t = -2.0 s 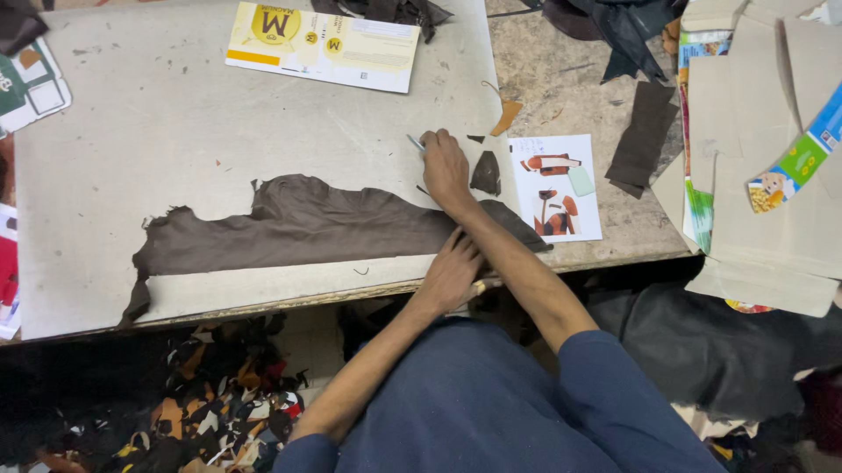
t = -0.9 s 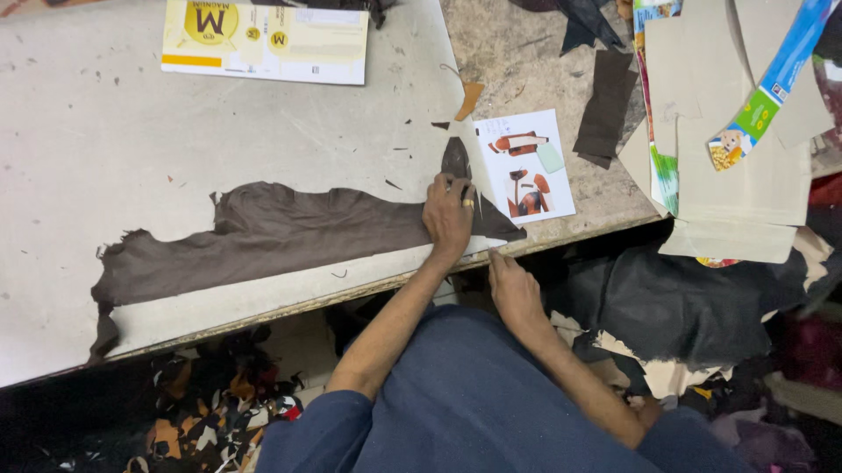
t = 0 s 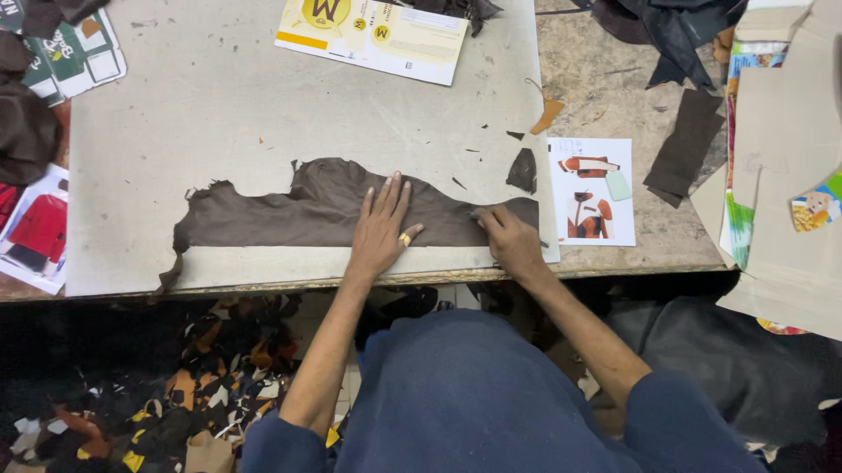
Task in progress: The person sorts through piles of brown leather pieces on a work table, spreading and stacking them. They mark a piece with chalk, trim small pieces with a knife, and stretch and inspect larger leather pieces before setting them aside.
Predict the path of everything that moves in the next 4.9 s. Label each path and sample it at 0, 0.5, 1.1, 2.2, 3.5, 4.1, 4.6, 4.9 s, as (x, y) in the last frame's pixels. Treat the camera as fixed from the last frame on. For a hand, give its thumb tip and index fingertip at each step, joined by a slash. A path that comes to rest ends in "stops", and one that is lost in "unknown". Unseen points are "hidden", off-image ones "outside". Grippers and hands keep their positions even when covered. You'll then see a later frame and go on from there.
light blue cutting knife: (482, 214) (559, 245) (641, 233) (492, 213) (450, 210) (514, 237) (424, 224) (442, 259)
left hand: (423, 227)/(403, 183) (496, 290)/(490, 233) (494, 292)/(488, 237) (430, 230)/(423, 190) (419, 243)/(401, 184) (398, 211)/(404, 183) (409, 224)/(420, 193) (415, 223)/(421, 190)
right hand: (485, 222)/(481, 211) (555, 243)/(568, 228) (614, 230)/(626, 238) (497, 221)/(485, 208) (466, 217)/(455, 206) (514, 249)/(517, 234) (424, 242)/(428, 227) (448, 264)/(447, 249)

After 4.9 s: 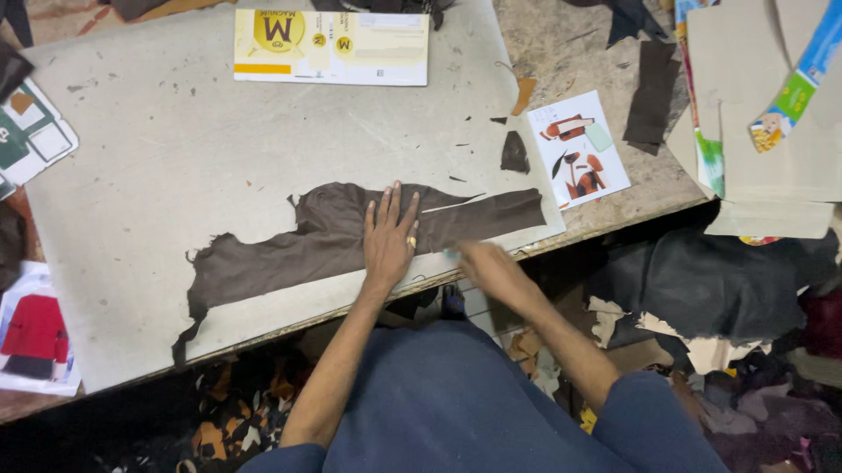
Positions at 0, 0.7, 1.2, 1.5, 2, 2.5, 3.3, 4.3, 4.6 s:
light blue cutting knife: (453, 254) (601, 104) (316, 233) (314, 230) (495, 217) (478, 210) (451, 199) (638, 156) (627, 143)
long straight-edged brown leather strip: (331, 239) (340, 234) (329, 230) (329, 230) (329, 230) (329, 230) (328, 218) (313, 222) (310, 223)
rectangular brown leather piece: (484, 218) (631, 76) (629, 94) (629, 94) (629, 94) (629, 94) (629, 94) hidden hidden
rectangular brown leather piece: hidden hidden hidden hidden hidden (390, 243) (395, 237) (648, 102) (650, 97)
left hand: (417, 225)/(416, 192) (352, 259)/(322, 221) (305, 252)/(284, 213) (306, 254)/(265, 213) (296, 249)/(278, 222) (299, 234)/(290, 233) (303, 240)/(289, 231) (276, 255)/(259, 252) (269, 254)/(253, 254)
right hand: (460, 257)/(455, 242) (594, 123)/(592, 111) (338, 238)/(316, 234) (339, 240)/(321, 231) (497, 235)/(484, 218) (323, 261)/(325, 245) (443, 209)/(452, 208) (637, 161)/(644, 147) (626, 145)/(633, 131)

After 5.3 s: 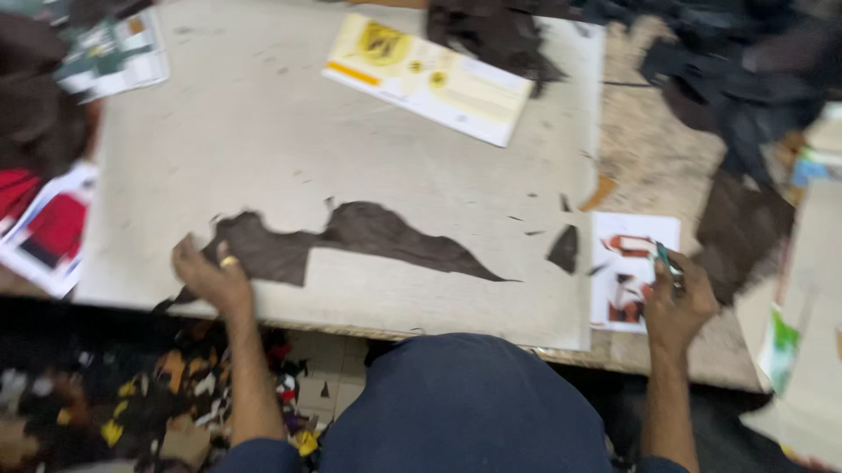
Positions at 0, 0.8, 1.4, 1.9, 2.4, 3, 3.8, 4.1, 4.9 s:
light blue cutting knife: (667, 263) (440, 249) (442, 252) (377, 296) (298, 249) (319, 232) stops
long straight-edged brown leather strip: (349, 236) (339, 240) (341, 239) (237, 391) hidden hidden hidden hidden hidden
long ragged brown leather scrap: (493, 37) (493, 37) (493, 37) (493, 37) (493, 37) outside (229, 162) (258, 141) (365, 99)
small crumpled brown leather scrap: hidden hidden hidden hidden hidden hidden (133, 232) outside (70, 223)
left hand: (220, 244)/(183, 235) (203, 247)/(199, 256) (237, 253)/(212, 235) (158, 414)/(158, 411) (147, 280)/(135, 267) (195, 222)/(188, 211) (96, 233)/(99, 212) outside (34, 188)/(50, 182)
right hand: (660, 262)/(669, 255) (441, 249)/(455, 223) (441, 249)/(452, 242) (389, 302)/(392, 288) (340, 257)/(335, 237) (403, 44)/outside (289, 142)/(273, 100) (308, 68)/(311, 48) (489, 20)/(488, 23)

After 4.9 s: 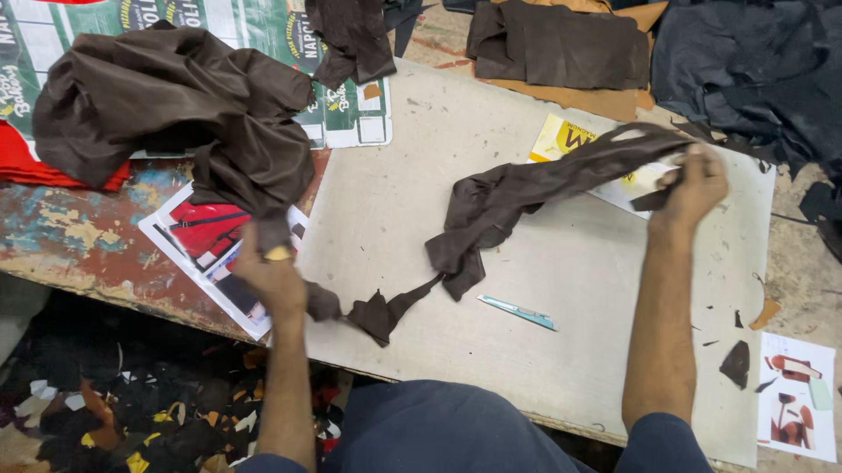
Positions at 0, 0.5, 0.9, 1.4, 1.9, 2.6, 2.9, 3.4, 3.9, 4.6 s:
light blue cutting knife: (518, 313) (518, 313) (499, 311) (557, 351) (593, 311) (652, 396) (729, 360) (595, 341) (606, 340) (730, 364)
long ragged brown leather scrap: (539, 184) (567, 230) (593, 272) (593, 272) (587, 263) (587, 327) (508, 218) (357, 56) stops
small crumpled brown leather scrap: (292, 267) (283, 286) hidden hidden hidden hidden hidden hidden hidden hidden
small brown leather scrap with thin tail: (376, 317) (376, 317) (375, 325) outside hidden hidden hidden hidden hidden hidden
large brown leather hide: (182, 112) (182, 112) (182, 112) (182, 112) (182, 112) (182, 112) (182, 112) (186, 111) (381, 139) (424, 277)
small dark leather offcut: hidden hidden hidden hidden hidden hidden (776, 377) hidden hidden (735, 359)
left hand: (275, 230)/(282, 224) (306, 268)/(293, 255) (365, 316)/(364, 305) (254, 467)/(211, 463) (463, 230)/(433, 202) (583, 347)/(572, 312) (490, 163)/(498, 149) (207, 121)/(143, 104) (484, 264)/(502, 239) (639, 425)/(631, 392)

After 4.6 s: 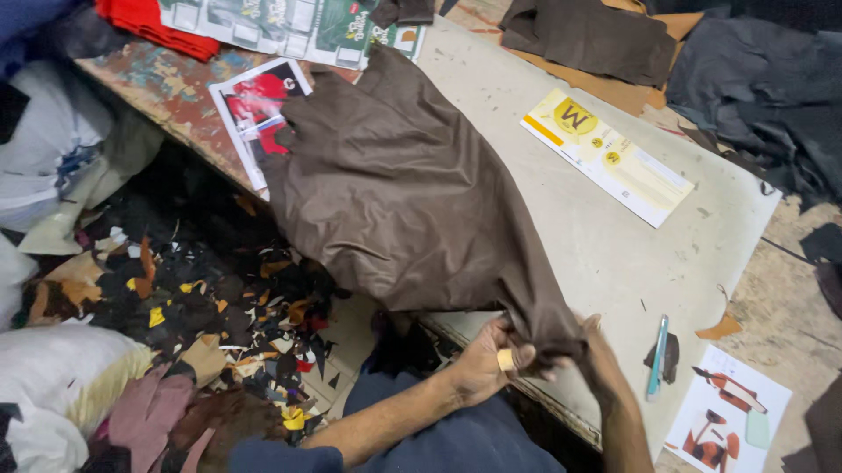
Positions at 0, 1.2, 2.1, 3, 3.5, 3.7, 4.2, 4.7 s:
large brown leather hide: (408, 204) (365, 217) (342, 272) (430, 399) (435, 212) (437, 205) (414, 222) (391, 246)
left hand: (530, 356)/(539, 333) (338, 332)/(359, 339) (342, 342)/(369, 337) (257, 263)/(295, 239) (318, 170)/(311, 140) (305, 194)/(282, 172) (250, 195)/(242, 198) (236, 236)/(219, 226)
right hand: (596, 311)/(574, 303) (392, 331)/(420, 318) outside outside (525, 317)/(539, 296) (561, 383)/(590, 382) (547, 418)/(555, 425) (486, 440)/(499, 436)

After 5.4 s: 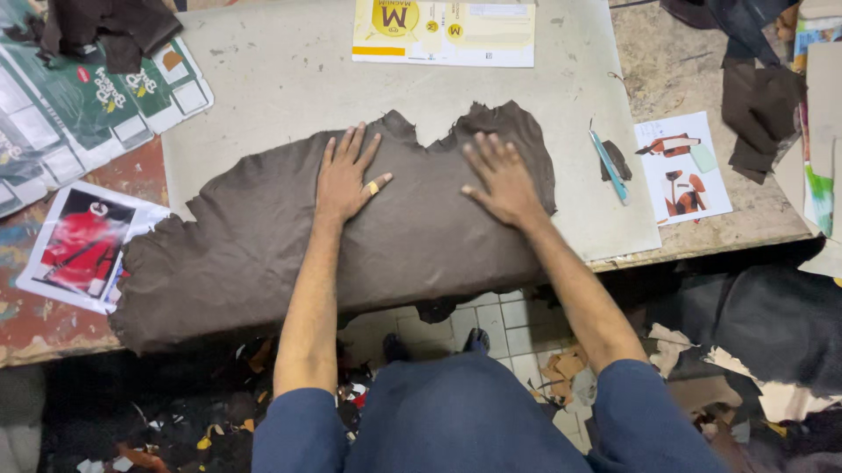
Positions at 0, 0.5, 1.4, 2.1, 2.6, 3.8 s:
large brown leather hide: (355, 236) (350, 239) (327, 230) (328, 207) stops
stack of cardboard pattern templates: (821, 145) (821, 145) (821, 145) (821, 145) (821, 145) outside
left hand: (395, 175)/(382, 130) (387, 159)/(372, 115) (385, 151)/(367, 104) (519, 265)/(509, 213) (523, 299)/(538, 259) (781, 152)/(760, 121)
right hand: (452, 194)/(455, 144) (389, 229)/(420, 176) (487, 169)/(506, 124) (481, 169)/(501, 126) (500, 171)/(518, 135) outside

